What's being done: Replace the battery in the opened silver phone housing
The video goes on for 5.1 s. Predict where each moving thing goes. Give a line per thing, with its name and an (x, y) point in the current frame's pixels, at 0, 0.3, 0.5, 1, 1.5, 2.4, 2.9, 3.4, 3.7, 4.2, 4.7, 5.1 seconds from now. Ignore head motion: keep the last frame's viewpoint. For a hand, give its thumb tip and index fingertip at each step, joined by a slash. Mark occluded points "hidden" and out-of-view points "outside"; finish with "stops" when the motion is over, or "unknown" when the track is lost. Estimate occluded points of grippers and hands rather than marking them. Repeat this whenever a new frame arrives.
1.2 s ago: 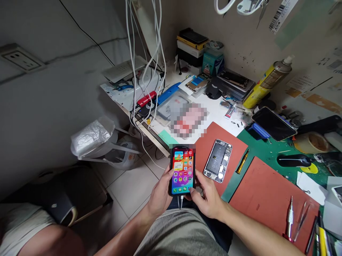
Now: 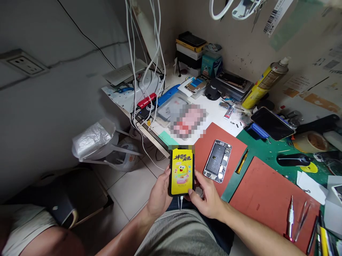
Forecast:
right hand: (189, 191)/(185, 180) (189, 191)/(184, 175) (188, 191)/(184, 175) (188, 191)/(184, 176) (193, 180)/(184, 182) (194, 182)/(186, 185) (193, 182)/(186, 184) (194, 181)/(188, 186) (194, 182)/(188, 186) (192, 187)/(185, 184) (187, 191)/(183, 176) (188, 191)/(184, 177)

